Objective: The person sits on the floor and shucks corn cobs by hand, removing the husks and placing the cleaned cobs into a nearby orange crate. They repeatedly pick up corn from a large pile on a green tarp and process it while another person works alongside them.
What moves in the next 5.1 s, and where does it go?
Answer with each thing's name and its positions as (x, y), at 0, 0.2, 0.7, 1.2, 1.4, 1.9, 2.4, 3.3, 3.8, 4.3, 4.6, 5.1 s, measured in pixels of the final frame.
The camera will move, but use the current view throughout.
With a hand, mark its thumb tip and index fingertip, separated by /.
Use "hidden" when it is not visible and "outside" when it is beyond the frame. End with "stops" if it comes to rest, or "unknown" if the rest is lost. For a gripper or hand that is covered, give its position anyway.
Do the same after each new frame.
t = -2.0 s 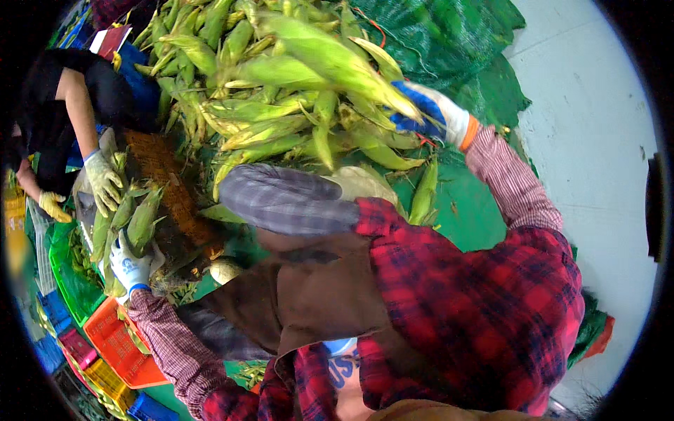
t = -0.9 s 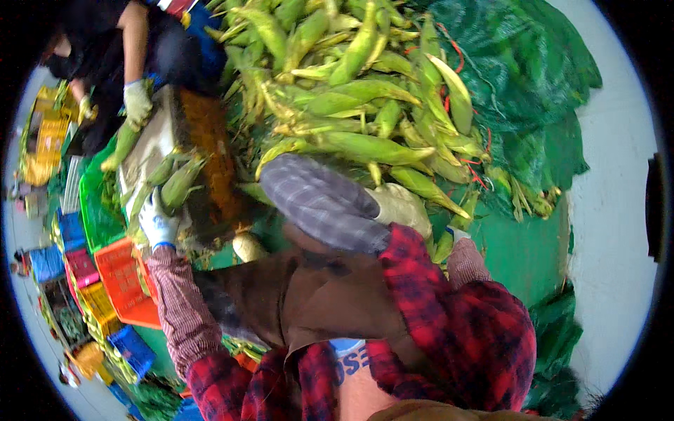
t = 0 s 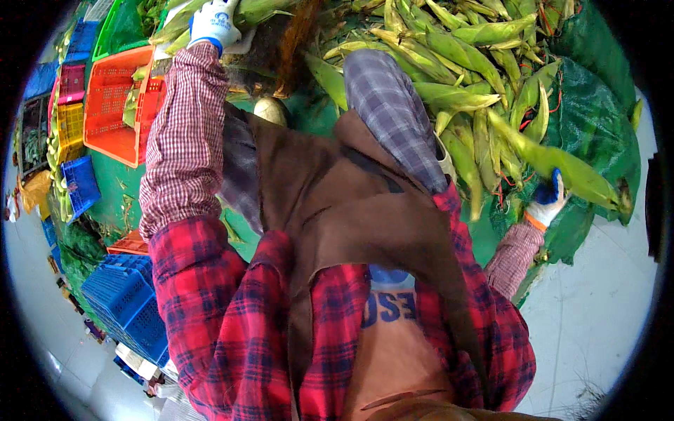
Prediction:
corn cob in green husk: (558, 166) (520, 112) (505, 102) (503, 81) (489, 71) (487, 67) (490, 54) (484, 76) (372, 12) outside (262, 2) (249, 3)
corn cob in green husk: (256, 9) (248, 14) (260, 15) (269, 9) (262, 10) (269, 9) (260, 12) (262, 7) outside stops
corn cob in green husk: hidden hidden hidden hidden hidden hidden hidden hidden hidden (459, 97) (459, 97) (441, 78)
left hand: (227, 30)/outside (241, 31)/outside (244, 31)/outside (247, 27)/outside (243, 24)/outside (246, 26)/outside (240, 30)/outside (238, 22)/outside (331, 30)/outside (263, 15)/outside (238, 36)/(229, 0) (233, 32)/(219, 0)
right hand: (550, 173)/(559, 166) (536, 137)/(534, 125) (526, 125)/(531, 112) (540, 87)/(551, 79) (534, 84)/(541, 67) (508, 64)/(538, 63) (499, 41)/(534, 46) (537, 115)/(542, 103) (466, 29)/(449, 18) (441, 68)/(450, 65) (480, 112)/(478, 120) (462, 72)/(467, 74)

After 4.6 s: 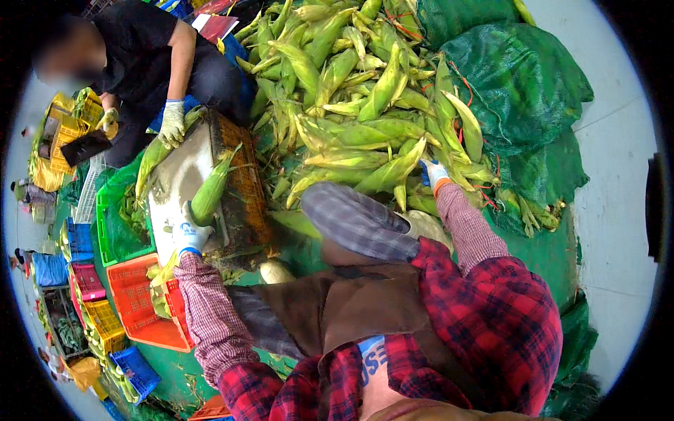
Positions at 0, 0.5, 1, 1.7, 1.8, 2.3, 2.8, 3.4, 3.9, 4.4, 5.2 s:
corn cob in green husk: (211, 193) (203, 198) (190, 181) (160, 147) (160, 147) (160, 147) (160, 147) (160, 147) (160, 147) (160, 147) hidden
corn cob in green husk: (392, 172) (367, 167) (342, 138) (206, 198) (190, 187) (215, 198) (218, 196) (218, 194) (218, 189) (163, 140) (163, 140)
corn cob in green husk: hidden hidden hidden (402, 156) (402, 156) (402, 156) (408, 163) (405, 164) (341, 165) (251, 154) (202, 184)
left hand: (211, 229)/(187, 203) (205, 229)/(180, 207) (185, 202)/(163, 189) (198, 183)/(188, 173) (201, 189)/(177, 179) (210, 221)/(195, 198) (212, 221)/(198, 197) (209, 215)/(198, 194) (202, 213)/(194, 191) (235, 187)/(227, 167) (196, 215)/(178, 191)
right hand: (419, 157)/(424, 163) (380, 144)/(386, 141) (392, 113)/(384, 107) (308, 206)/(293, 177) (342, 176)/(343, 148) (390, 162)/(405, 162) (402, 154)/(401, 159) (413, 145)/(403, 155) (365, 187)/(359, 174) (274, 206)/(278, 158) (381, 148)/(388, 124)

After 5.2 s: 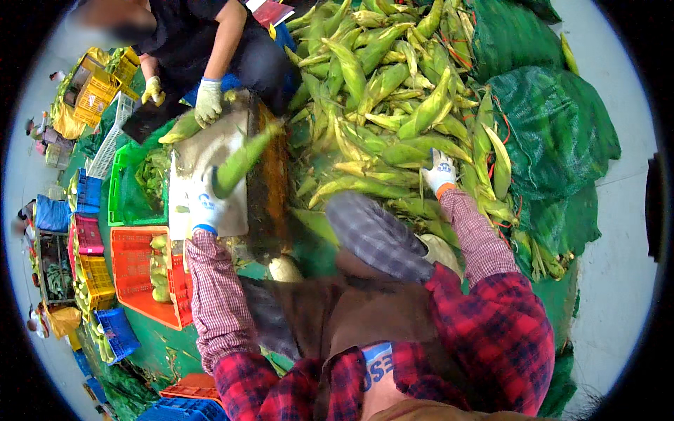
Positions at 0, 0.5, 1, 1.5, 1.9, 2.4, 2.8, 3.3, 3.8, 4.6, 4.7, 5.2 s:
corn cob in green husk: (240, 163) (254, 171) (255, 170) (219, 147) (205, 116) (205, 116) (205, 116) (205, 116) (205, 116) hidden hidden hidden
corn cob in green husk: (416, 151) (416, 151) (421, 153) (395, 146) (321, 171) (255, 161) (241, 172) (238, 177) (240, 171) (192, 135) stops
corn cob in green husk: hidden hidden hidden hidden hidden (385, 177) (385, 177) (385, 177) (399, 197) (295, 195) (270, 179) (238, 182)
left hand: (228, 193)/(215, 165) (240, 198)/(223, 175) (238, 190)/(228, 171) (226, 162)/(199, 146) (311, 199)/(296, 154) (236, 201)/(218, 170) (234, 208)/(214, 177) (243, 202)/(222, 172) (227, 195)/(213, 169) (270, 192)/(278, 160) (254, 188)/(255, 157) (227, 213)/(213, 180)
right hand: (423, 170)/(434, 148) (387, 177)/(384, 167) (414, 163)/(421, 138) (460, 133)/(458, 123) (363, 155)/(352, 149) (407, 183)/(411, 184) (401, 188)/(413, 167) (414, 196)/(420, 195) (417, 200)/(412, 198) (371, 184)/(364, 172) (397, 183)/(399, 173) (451, 226)/(467, 213)

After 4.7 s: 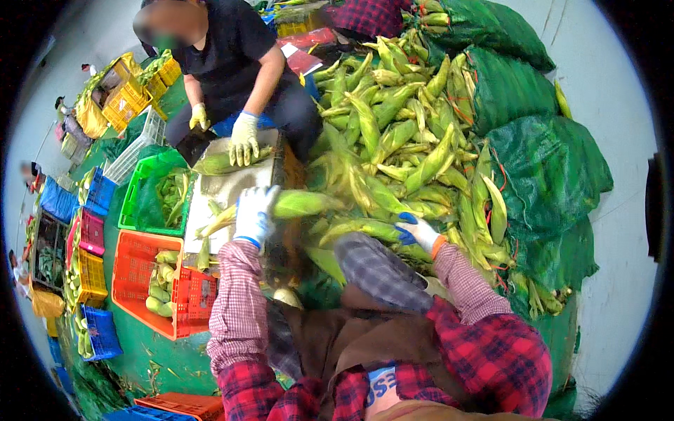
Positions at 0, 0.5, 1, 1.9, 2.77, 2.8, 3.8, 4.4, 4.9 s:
corn cob in green husk: (293, 204) (256, 210) (263, 208) (230, 158) (230, 158) (230, 158) (230, 158) (230, 158) hidden
corn cob in green husk: hidden (427, 254) (412, 250) (432, 200) (268, 206) (264, 208) (260, 211) (224, 166) (224, 166)
corn cob in green husk: hidden hidden hidden hidden hidden hidden (435, 226) (350, 208) (286, 195)
left hand: (272, 216)/(277, 188) (241, 239)/(232, 206) (241, 240)/(232, 209) (309, 200)/(290, 163) (256, 229)/(248, 198) (254, 231)/(246, 201) (246, 225)/(242, 202) (322, 227)/(314, 179) (271, 225)/(262, 188)
right hand: (400, 225)/(401, 217) (448, 269)/(463, 257) (411, 264)/(420, 242) (445, 199)/(454, 186) (427, 275)/(435, 257) (427, 276)/(435, 258) (451, 207)/(455, 199) (392, 187)/(385, 184) (393, 219)/(393, 217)

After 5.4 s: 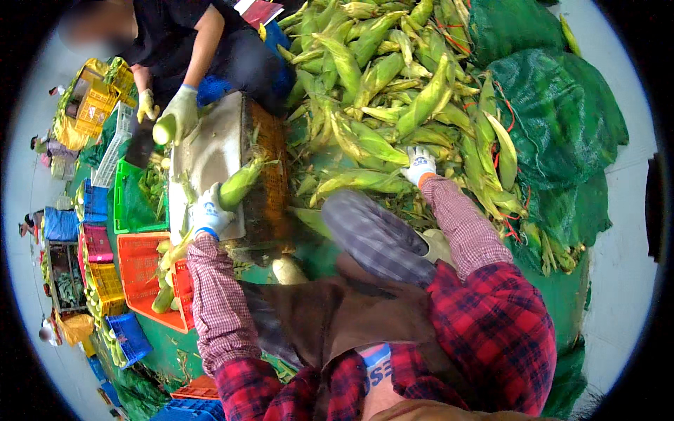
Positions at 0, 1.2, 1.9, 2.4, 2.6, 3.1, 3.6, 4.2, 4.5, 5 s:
corn cob in green husk: (423, 102) (423, 102) (422, 99) (407, 108) (429, 109) (397, 119) (394, 150) (254, 200) (228, 190) (223, 203)
corn cob in green husk: (238, 185) (187, 124) (187, 124) (187, 124) (187, 124) (187, 124) hidden hidden hidden hidden
corn cob in green husk: (377, 145) (227, 173) (238, 188) (234, 190) (244, 182) (228, 197) (196, 186) (165, 145) stops
left hand: (230, 216)/(215, 185) (239, 174)/(236, 164) (234, 215)/(216, 188) (235, 214)/(215, 189) (237, 212)/(220, 184) (234, 214)/(216, 189) (197, 191)/(177, 175) (261, 202)/(259, 163) (228, 208)/(211, 179) (230, 223)/(213, 197)
right hand: (399, 170)/(407, 148) (309, 204)/(309, 187) (401, 120)/(397, 128) (403, 117)/(393, 123) (407, 118)/(401, 123) (396, 130)/(388, 135) (414, 184)/(411, 179) (301, 195)/(292, 167) (382, 155)/(385, 148) (396, 201)/(406, 180)

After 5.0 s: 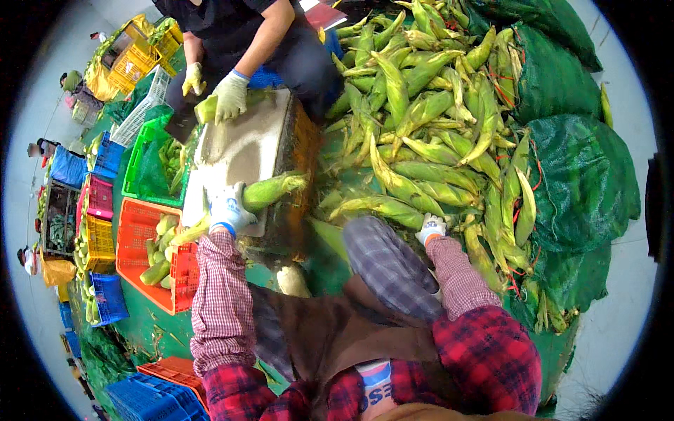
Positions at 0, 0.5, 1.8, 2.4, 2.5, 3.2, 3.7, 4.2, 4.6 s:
corn cob in green husk: (258, 196) (245, 162) (243, 106) (243, 106) (243, 106) (243, 106) (243, 106) hidden hidden
corn cob in green husk: (384, 208) (392, 207) (263, 180) (270, 176) (263, 180) (203, 183) stops
corn cob in green husk: (403, 187) (403, 187) (403, 187) (406, 200) (400, 205) (355, 211) (262, 166) (263, 176) (266, 173)
corn cob in green husk: (331, 238) (331, 238) (331, 238) (331, 238) (331, 238) (331, 238) (331, 238) (346, 246) (349, 235)
left hand: (255, 217)/(244, 185) (260, 183)/(243, 149) (247, 210)/(235, 175) (251, 208)/(241, 175) (248, 208)/(238, 174) (333, 210)/(348, 159) (259, 188)/(247, 156) (248, 198)/(241, 168) (252, 194)/(245, 166)
right hand: (417, 235)/(432, 217) (427, 215)/(439, 213) (442, 219)/(459, 206) (415, 242)/(421, 233) (417, 244)/(422, 238) (415, 220)/(410, 204) (368, 169)/(369, 168) (355, 265)/(363, 247) (362, 249)/(368, 248)

